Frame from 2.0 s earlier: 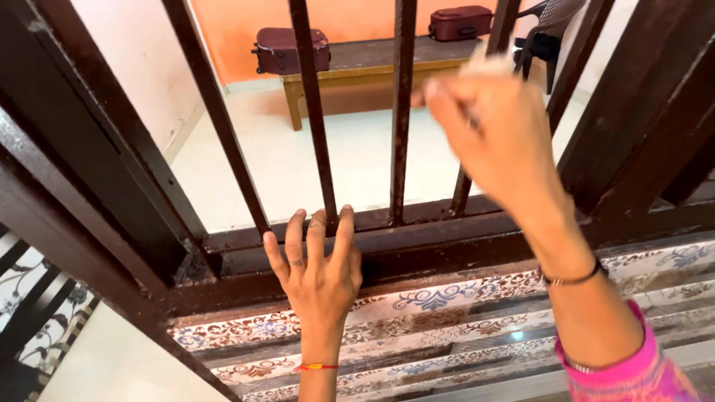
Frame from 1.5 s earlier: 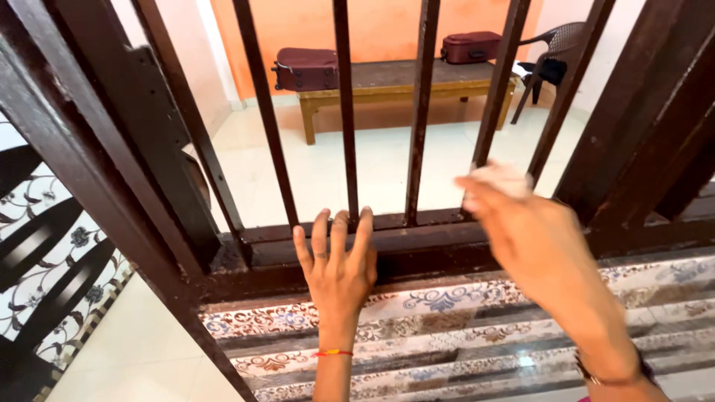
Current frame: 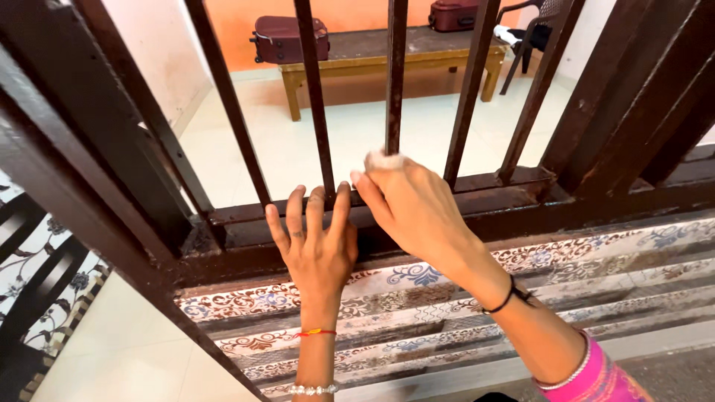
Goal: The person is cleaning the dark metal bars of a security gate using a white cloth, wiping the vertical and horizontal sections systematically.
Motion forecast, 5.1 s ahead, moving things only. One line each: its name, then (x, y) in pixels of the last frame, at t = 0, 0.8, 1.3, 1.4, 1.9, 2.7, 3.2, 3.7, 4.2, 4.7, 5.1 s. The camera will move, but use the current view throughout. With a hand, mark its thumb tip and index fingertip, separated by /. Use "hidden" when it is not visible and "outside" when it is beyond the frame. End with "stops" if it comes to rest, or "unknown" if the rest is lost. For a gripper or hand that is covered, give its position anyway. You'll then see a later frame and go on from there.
small white cloth: (384, 161) (381, 160) (466, 56) (463, 73) (531, 141) (497, 151) (678, 43) (573, 106) (555, 223) (504, 307) (446, 276)
left hand: (342, 217)/(344, 187) (340, 215)/(340, 186) (336, 215)/(339, 187) (336, 214)/(340, 187) (336, 219)/(340, 191) (334, 216)/(340, 189) (335, 216)/(340, 188) (334, 215)/(340, 187) (419, 268)/(418, 240) (468, 319)/(472, 308) (445, 338)/(453, 307)
right hand: (357, 173)/(373, 182) (354, 180)/(364, 188) (414, 83)/(418, 81) (413, 102)/(414, 116) (497, 153)/(484, 152) (485, 169)/(476, 180) (619, 58)/(588, 67) (547, 116)/(535, 149) (522, 237)/(527, 203) (504, 350)/(501, 326) (465, 288)/(464, 251)

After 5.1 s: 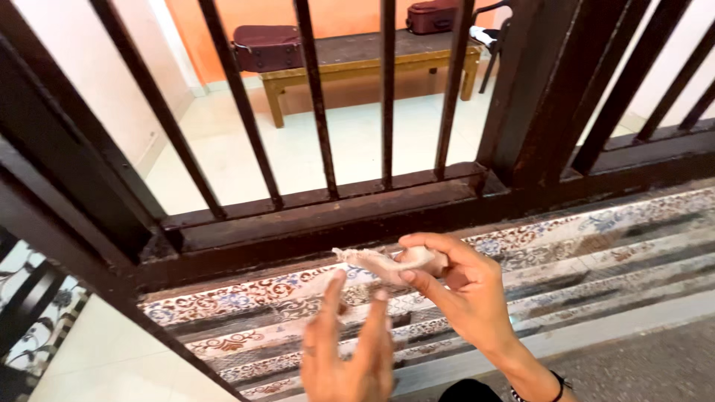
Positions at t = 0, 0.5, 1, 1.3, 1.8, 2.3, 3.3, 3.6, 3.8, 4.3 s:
small white cloth: (389, 264) (346, 269) (268, 164) (275, 165) (269, 151) (262, 137) (261, 176) (239, 96) (267, 166) (217, 65)
left hand: (383, 320)/(384, 290) (369, 308)/(359, 267) (291, 190)/(266, 168) (280, 202)/(273, 188) (280, 182)/(271, 116) (274, 164)/(304, 146) (283, 180)/(266, 158) (293, 117)/(240, 75) (313, 175)/(268, 140) (262, 79)/(248, 67)
right hand: (406, 274)/(405, 240) (361, 285)/(334, 270) (300, 177)/(281, 171) (304, 165)/(281, 150) (324, 196)/(309, 164) (330, 114)/(311, 103) (360, 131)/(341, 104) (367, 130)/(352, 118) (371, 120)/(360, 112) (363, 154)/(353, 151)

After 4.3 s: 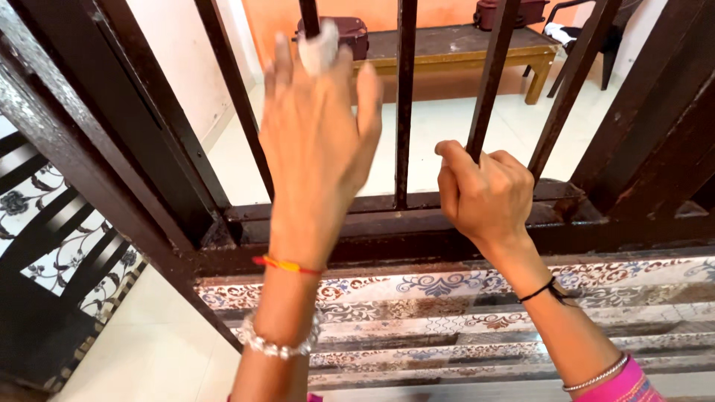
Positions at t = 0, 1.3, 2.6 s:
small white cloth: (318, 49) (285, 177) (180, 68)
left hand: (365, 68)/(347, 53) (317, 190)/(311, 175) (220, 95)/(229, 89)

